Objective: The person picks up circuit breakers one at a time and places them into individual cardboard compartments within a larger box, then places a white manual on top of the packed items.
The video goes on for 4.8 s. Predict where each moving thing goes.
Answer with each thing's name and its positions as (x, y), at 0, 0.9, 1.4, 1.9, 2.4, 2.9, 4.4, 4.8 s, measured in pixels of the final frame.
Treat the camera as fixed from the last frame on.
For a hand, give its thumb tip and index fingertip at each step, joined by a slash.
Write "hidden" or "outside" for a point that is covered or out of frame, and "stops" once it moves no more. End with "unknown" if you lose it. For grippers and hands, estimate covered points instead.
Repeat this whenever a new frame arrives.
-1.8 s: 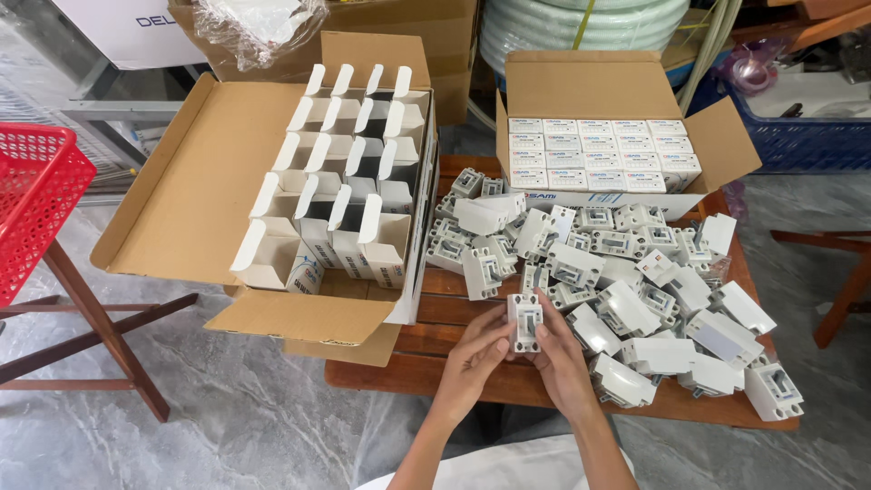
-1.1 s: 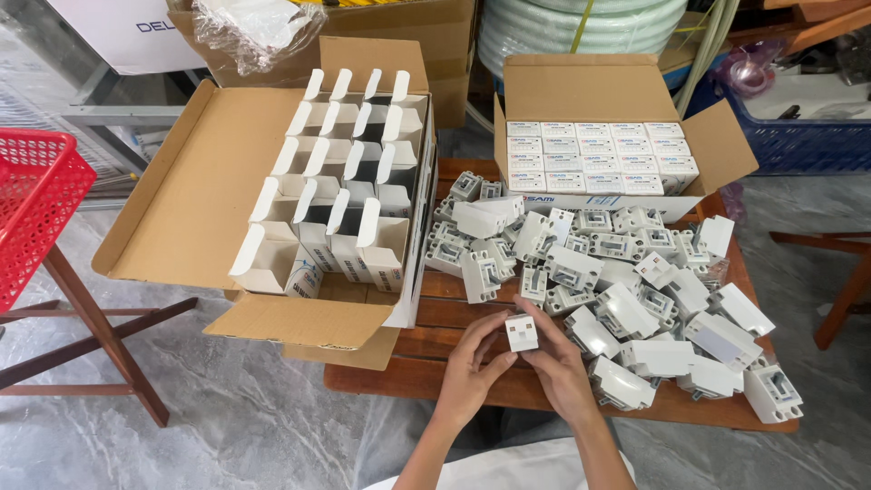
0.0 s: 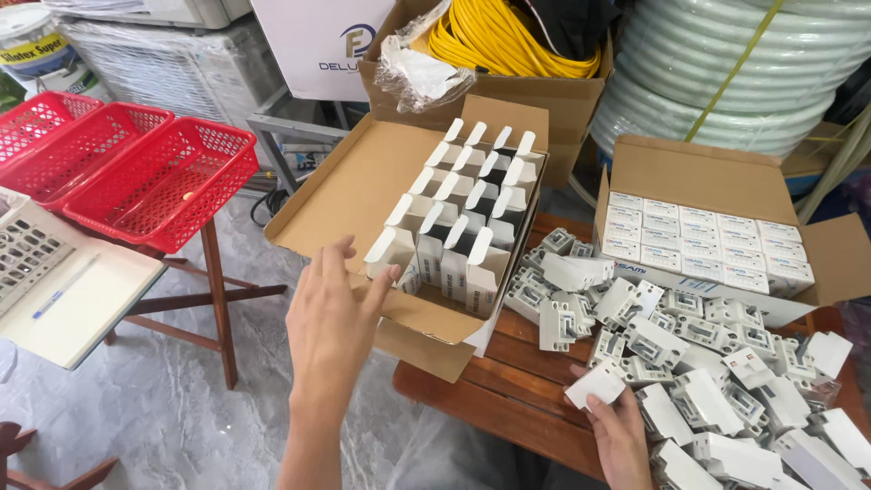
white circuit breaker: (596, 385) (631, 397) (675, 436) (593, 415) (587, 412) (577, 412) (574, 406) (564, 406)
small white breaker box: (393, 260) (588, 440) (585, 407) (581, 407) (582, 411) (583, 415) (582, 407) (573, 408)
left hand: (391, 267)/(353, 245) (584, 391)/(584, 368) (588, 409)/(578, 361) (572, 405)/(580, 372) (581, 439)/(583, 388) (580, 441)/(579, 375) (577, 429)/(571, 381) (564, 426)/(558, 382)
right hand: (591, 395)/(595, 365) (625, 412)/(631, 390) (674, 456)/(692, 410) (598, 433)/(609, 396) (587, 431)/(598, 403) (589, 438)/(595, 401) (592, 448)/(598, 412) outside/(865, 402)

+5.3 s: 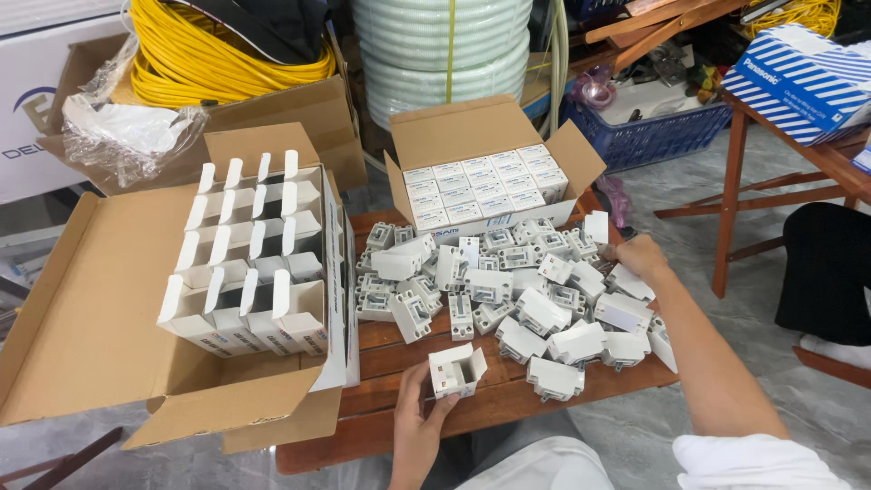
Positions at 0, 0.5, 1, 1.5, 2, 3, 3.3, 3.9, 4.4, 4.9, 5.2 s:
small white breaker box: (456, 372) (460, 373) (464, 371) (457, 373) (464, 370) (457, 380) (461, 374) (479, 371) (565, 180) (562, 182) (551, 184)
small clear bag of screws: hidden (583, 246) (483, 363) (461, 371) (472, 370) hidden hidden hidden hidden hidden hidden
left hand: (452, 391)/(435, 360) (458, 393)/(440, 362) (460, 393)/(442, 359) (462, 397)/(443, 363) (456, 398)/(451, 374) (453, 388)/(454, 374) (457, 396)/(457, 382) (471, 411)/(454, 363) (471, 411)/(457, 374) stops
right hand: (599, 251)/(623, 261) (592, 256)/(600, 219) (496, 359)/(481, 358) (478, 369)/(468, 368) (482, 389)/(487, 357) (477, 377)/(469, 370) (476, 392)/(466, 379) (469, 390)/(501, 352) (548, 191)/(574, 164) (544, 196)/(571, 180) (538, 206)/(557, 192)

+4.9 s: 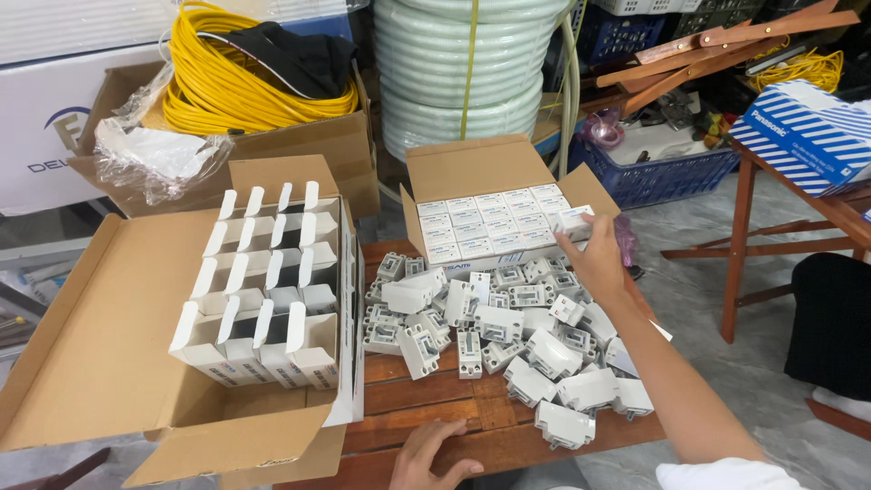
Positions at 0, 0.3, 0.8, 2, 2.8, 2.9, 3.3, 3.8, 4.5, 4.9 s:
left hand: (481, 463)/(465, 424) (479, 456)/(465, 422) (469, 441)/(460, 412) (430, 223)/(401, 191) (438, 257)/(430, 220) (450, 261)/(433, 232) (442, 262)/(445, 250) (470, 260)/(474, 251) stops
right hand: (557, 236)/(584, 221) (551, 245)/(570, 232) (543, 254)/(554, 227) (548, 206)/(537, 181) (583, 227)/(570, 192) (588, 242)/(575, 206) (571, 234)/(566, 231) (544, 244)/(542, 243) (580, 234)/(573, 227) (581, 234)/(580, 237)

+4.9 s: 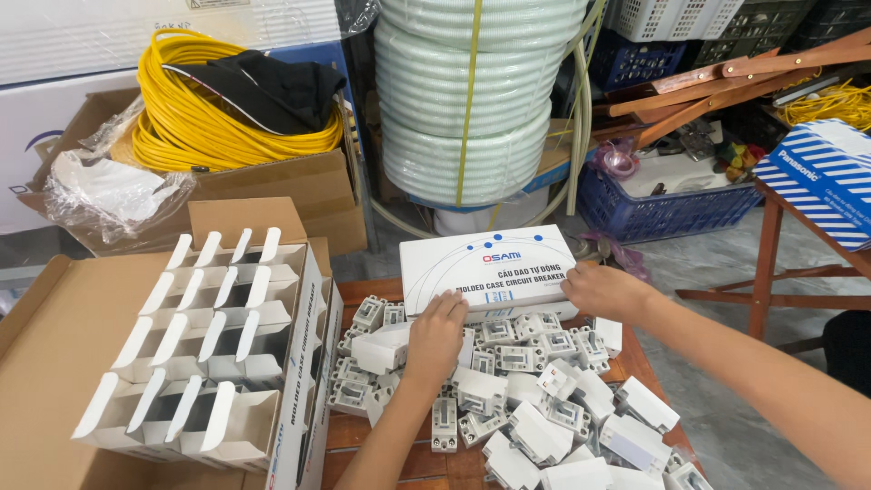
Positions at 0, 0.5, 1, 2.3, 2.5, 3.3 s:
left hand: (463, 315)/(465, 305) (465, 315)/(467, 306) (466, 314)/(465, 305) (462, 318)/(463, 311) (461, 319)/(463, 311) (487, 311)/(484, 302)
right hand: (584, 288)/(582, 291) (589, 294)/(592, 283) (587, 296)/(584, 283) (569, 300)/(583, 291) (561, 284)/(576, 280) (556, 284)/(575, 278)

